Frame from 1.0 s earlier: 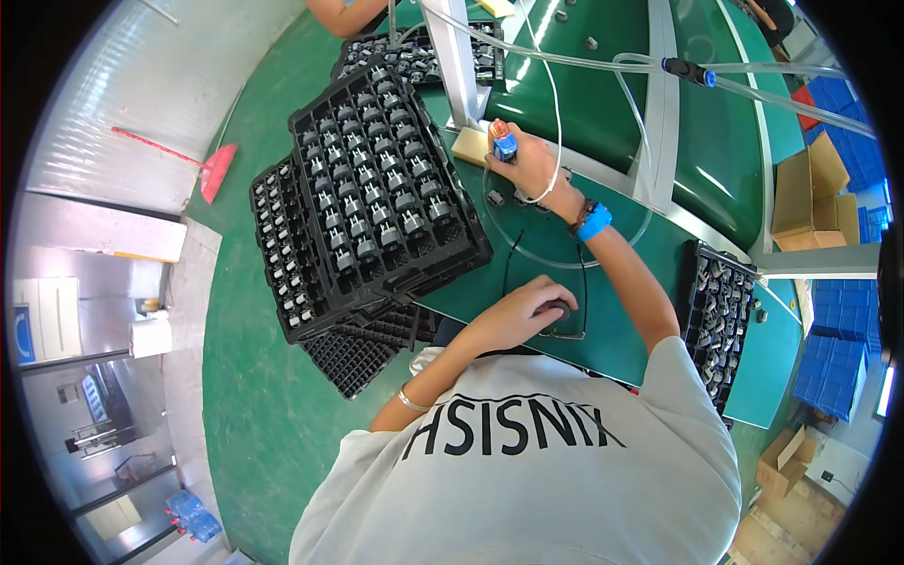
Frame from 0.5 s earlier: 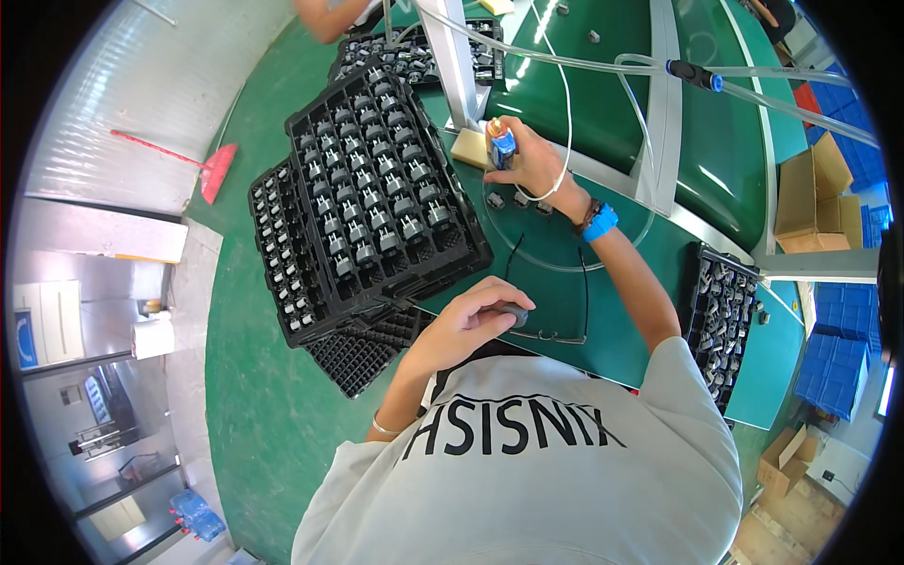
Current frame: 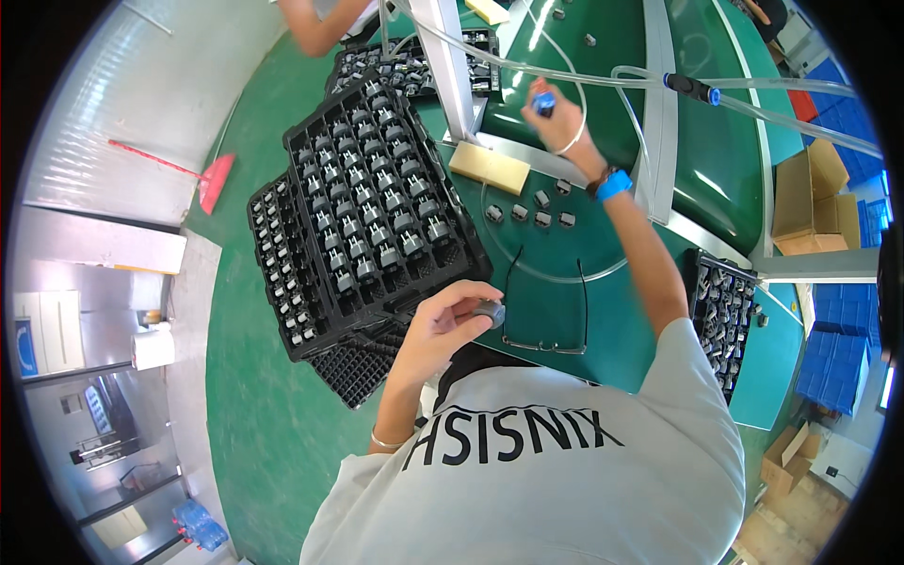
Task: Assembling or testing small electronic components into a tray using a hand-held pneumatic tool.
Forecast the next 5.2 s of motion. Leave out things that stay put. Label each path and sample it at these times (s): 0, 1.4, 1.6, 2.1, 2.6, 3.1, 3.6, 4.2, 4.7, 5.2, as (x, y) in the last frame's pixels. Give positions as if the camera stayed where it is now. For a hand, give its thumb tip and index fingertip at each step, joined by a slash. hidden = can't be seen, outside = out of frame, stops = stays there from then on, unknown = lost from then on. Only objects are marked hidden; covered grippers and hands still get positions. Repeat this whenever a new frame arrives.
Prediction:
blue and orange hand-held tool: (542, 103) (530, 171) (510, 143) (497, 154) (495, 156) (581, 88) (511, 174) (509, 204) (526, 140) (500, 154)
gray plug adapter: (489, 314) hidden hidden hidden hidden hidden (575, 60) stops
gray plug adapter: hidden hidden hidden (365, 89) (361, 80) (402, 214) (471, 246) (480, 252) hidden hidden
left hand: (488, 327)/(495, 300) (454, 228)/(438, 193) (356, 127)/(355, 109) (370, 96)/(365, 87) (367, 83)/(360, 78) (384, 211)/(391, 198) (468, 256)/(459, 229) (481, 262)/(473, 238) (373, 149)/(371, 131) (360, 114)/(357, 106)
right hand: (526, 109)/(534, 93) (527, 158)/(513, 157) (501, 148)/(505, 130) (485, 181)/(499, 138) (483, 184)/(499, 137) (562, 89)/(573, 80) (515, 145)/(491, 141) (506, 192)/(478, 199) (514, 147)/(515, 132) (488, 181)/(500, 134)

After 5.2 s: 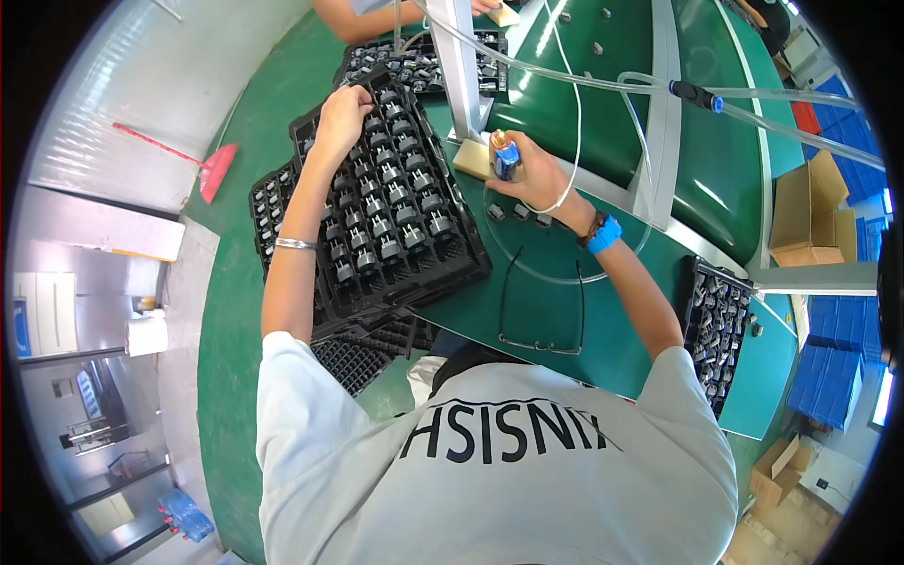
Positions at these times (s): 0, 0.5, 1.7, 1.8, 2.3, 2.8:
blue and orange hand-held tool: (504, 154) (560, 102) (528, 187) (542, 144) (506, 152) (510, 148)
gray plug adapter: (363, 105) (391, 193) (496, 215) (518, 157) hidden hidden
gray plug adapter: hidden hidden hidden hidden (345, 114) (397, 169)
left hand: (368, 108)/(365, 100) (377, 188)/(386, 174) (462, 233)/(445, 200) (401, 172)/(395, 146) (348, 118)/(346, 109) (379, 167)/(389, 152)
right hand: (492, 180)/(506, 135) (546, 109)/(556, 95) (526, 169)/(509, 168) (533, 149)/(529, 139) (493, 174)/(507, 136) (494, 161)/(505, 131)

